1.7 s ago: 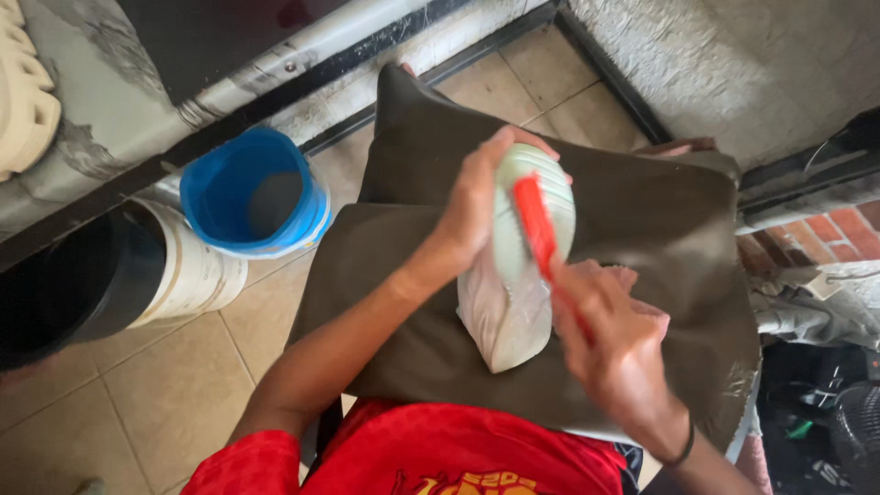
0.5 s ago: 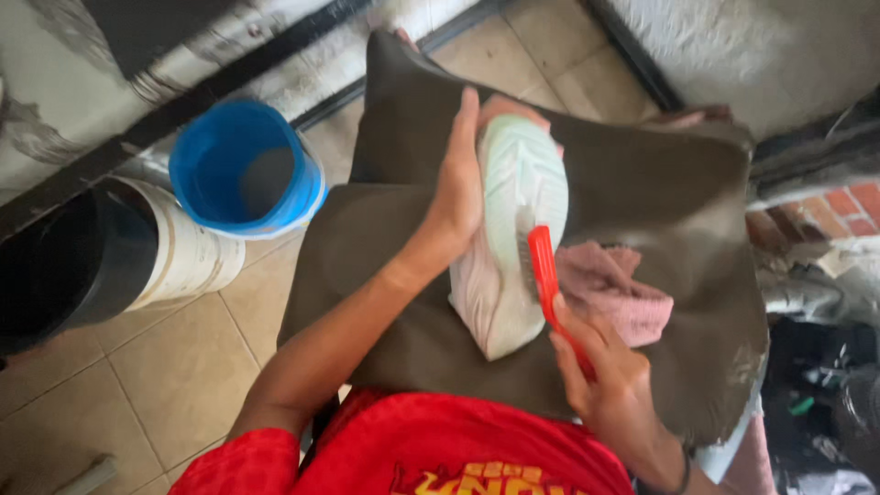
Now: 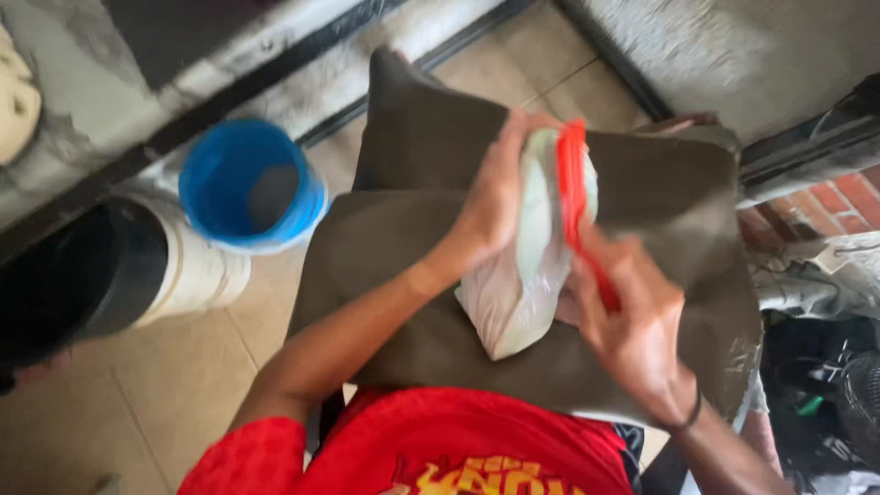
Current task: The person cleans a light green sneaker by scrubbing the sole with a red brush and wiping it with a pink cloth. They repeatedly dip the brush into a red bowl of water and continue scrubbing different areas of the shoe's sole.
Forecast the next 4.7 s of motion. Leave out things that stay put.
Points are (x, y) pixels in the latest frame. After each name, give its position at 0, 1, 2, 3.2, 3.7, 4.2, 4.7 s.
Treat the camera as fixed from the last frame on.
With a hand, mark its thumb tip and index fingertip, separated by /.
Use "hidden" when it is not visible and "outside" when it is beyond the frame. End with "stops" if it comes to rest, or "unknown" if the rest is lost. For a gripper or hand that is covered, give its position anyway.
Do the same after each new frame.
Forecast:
white sneaker with light green sole: (528, 245) (521, 245) (541, 261) (528, 255) (529, 257) (529, 245) (519, 254)
red scrub brush: (582, 227) (684, 243) (661, 153) (611, 179) (614, 106) (615, 95) (593, 189)
left hand: (508, 115)/(566, 146) (528, 133)/(569, 160) (554, 155)/(596, 179) (551, 137)/(587, 167) (543, 134)/(562, 168) (538, 131)/(569, 134) (528, 137)/(564, 165)
right hand: (578, 280)/(582, 241) (696, 274)/(693, 244) (690, 105)/(707, 163) (613, 132)/(608, 183) (559, 111)/(585, 142) (559, 141)/(564, 150) (548, 194)/(577, 215)

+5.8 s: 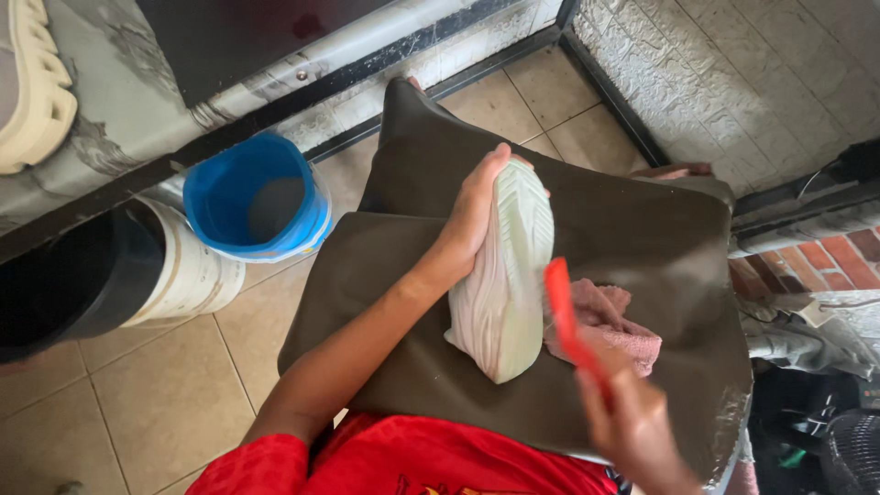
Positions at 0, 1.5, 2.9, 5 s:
white sneaker with light green sole: (505, 271) (530, 327) (530, 347) (531, 340)
red scrub brush: (583, 351) (671, 264) (633, 189) (671, 210)
left hand: (504, 151)/(531, 181) (574, 200)/(607, 240) (581, 218)/(602, 261) (566, 218)/(602, 246)
right hand: (587, 382)/(586, 344) (688, 252)/(676, 271) (609, 183)/(630, 219) (634, 236)/(641, 251)

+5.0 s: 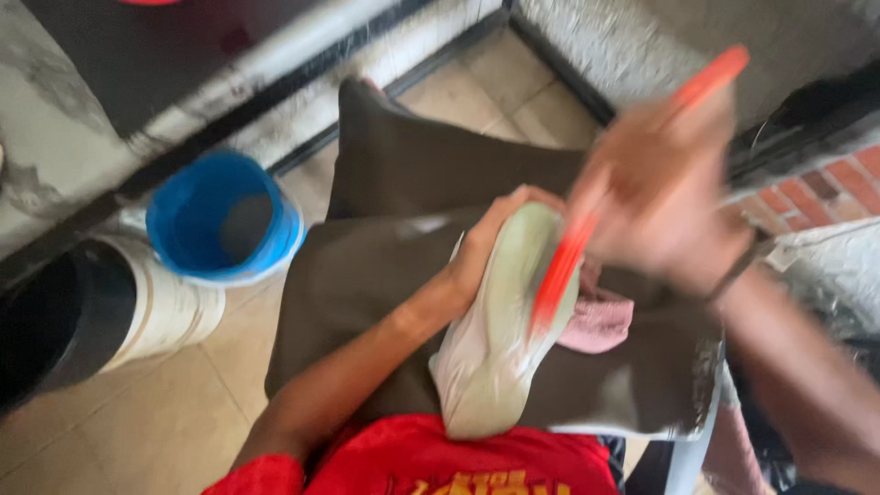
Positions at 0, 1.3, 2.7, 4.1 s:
white sneaker with light green sole: (503, 323) (452, 265) (447, 270) (450, 279)
red scrub brush: (616, 179) outside outside outside
pink cloth: (597, 316) (597, 316) (463, 291) (557, 238)
left hand: (521, 199)/(558, 222) (411, 155)/(453, 166) (378, 160)/(454, 180) (390, 160)/(458, 178)
right hand: (585, 209)/(593, 223) outside (465, 343)/(450, 306) (594, 206)/(549, 235)

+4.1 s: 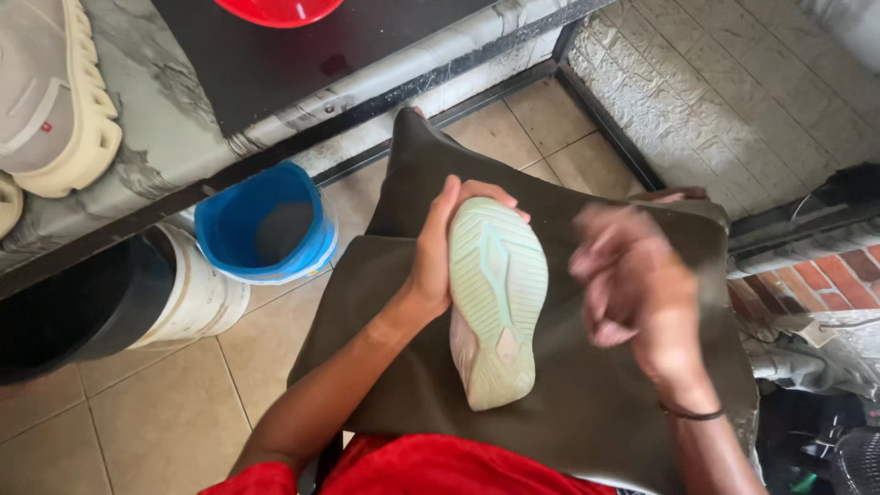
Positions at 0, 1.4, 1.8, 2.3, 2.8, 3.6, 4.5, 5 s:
white sneaker with light green sole: (495, 302) (510, 296) (501, 295) (505, 241) (515, 171) (580, 288) (514, 303) (505, 316)
pink cloth: (612, 275) (511, 295) (517, 245) (657, 319) (597, 304) (702, 273) (535, 266) (561, 234)
left hand: (454, 183)/(514, 208) (478, 175)/(546, 204) (480, 176)/(535, 198) (441, 159)/(475, 124) (377, 138)/(406, 40) (511, 364)/(482, 337) (464, 174)/(559, 220) (461, 196)/(543, 219)
right hand: (650, 249)/(599, 272) (517, 337)/(500, 312) (509, 292)/(502, 258) (690, 298)/(661, 294) (560, 339)/(581, 301) (656, 233)/(623, 200) (491, 350)/(484, 304) (519, 302)/(514, 267)

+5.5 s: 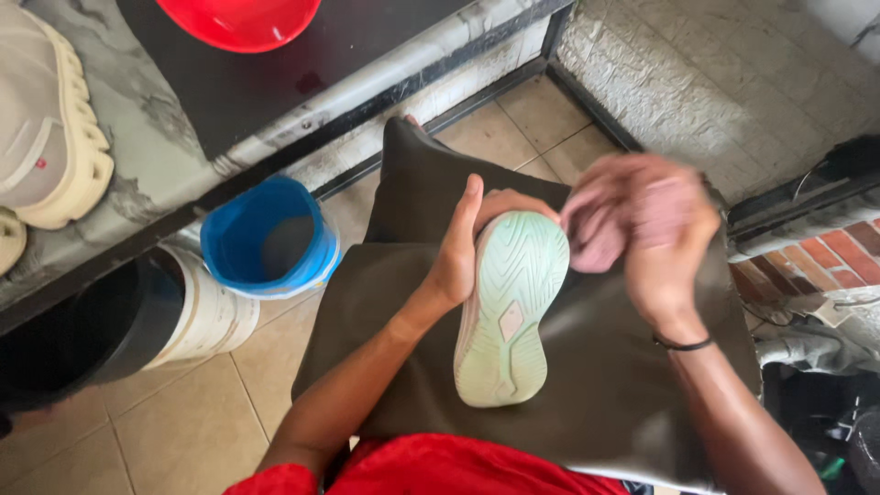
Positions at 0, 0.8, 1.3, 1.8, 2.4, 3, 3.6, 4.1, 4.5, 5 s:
white sneaker with light green sole: (510, 309) (470, 299) (481, 289) (500, 314) (482, 211) (563, 180) (614, 260) (583, 275) (544, 305) (520, 296)
pink cloth: (626, 209) (697, 317) (504, 357) (545, 229) (617, 359) (629, 365) stops
left hand: (474, 188)/(557, 224) (459, 195)/(502, 212) (433, 175)/(510, 183) (486, 168)/(506, 225) (421, 120)/(424, 83) (463, 165)/(499, 92) (551, 233)/(542, 244) (565, 223)/(582, 205) (618, 249)/(645, 227) (582, 233)/(599, 217)
right hand: (636, 196)/(630, 170) (774, 314)/(685, 340) (514, 411)/(502, 378) (511, 298)/(499, 249) (611, 415)/(585, 349) (680, 230)/(604, 198) (691, 276)/(689, 191) (662, 310)/(644, 208) (609, 324)/(602, 234) (676, 264)/(635, 211)

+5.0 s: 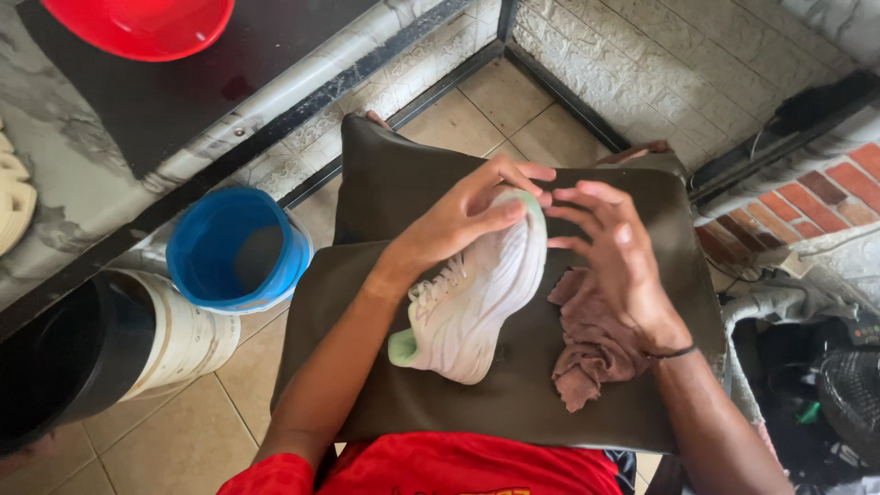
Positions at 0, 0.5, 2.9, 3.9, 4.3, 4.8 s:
white sneaker with light green sole: (477, 289) (444, 292) (411, 282) (405, 286) (385, 303) (431, 330)
red scrub brush: hidden outside outside outside outside (537, 169)
left hand: (527, 219)/(546, 202) (479, 166)/(490, 205) (420, 175)/(438, 199) (416, 179)/(440, 204) (402, 182)/(448, 232) (473, 223)/(488, 253)
right hand: (626, 241)/(586, 192) (605, 146)/(587, 94) outside outside (502, 3)/outside (520, 127)/(585, 155)

